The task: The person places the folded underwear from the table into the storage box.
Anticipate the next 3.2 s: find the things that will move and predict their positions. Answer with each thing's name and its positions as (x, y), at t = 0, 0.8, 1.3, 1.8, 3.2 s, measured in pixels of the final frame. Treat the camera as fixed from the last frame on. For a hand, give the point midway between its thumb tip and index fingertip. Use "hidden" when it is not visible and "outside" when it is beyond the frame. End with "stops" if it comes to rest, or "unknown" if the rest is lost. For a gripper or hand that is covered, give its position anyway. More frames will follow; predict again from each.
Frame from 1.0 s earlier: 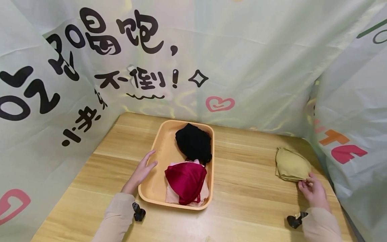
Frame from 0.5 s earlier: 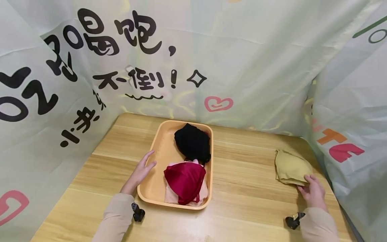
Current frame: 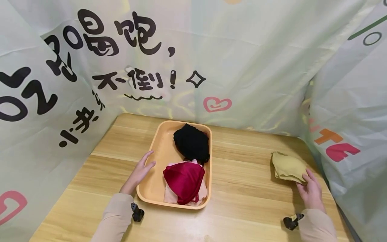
folded yellow bra: (289, 167) (278, 157) (264, 152) (248, 149) hidden
right hand: (309, 171) (298, 160) (283, 154) (268, 151) unknown

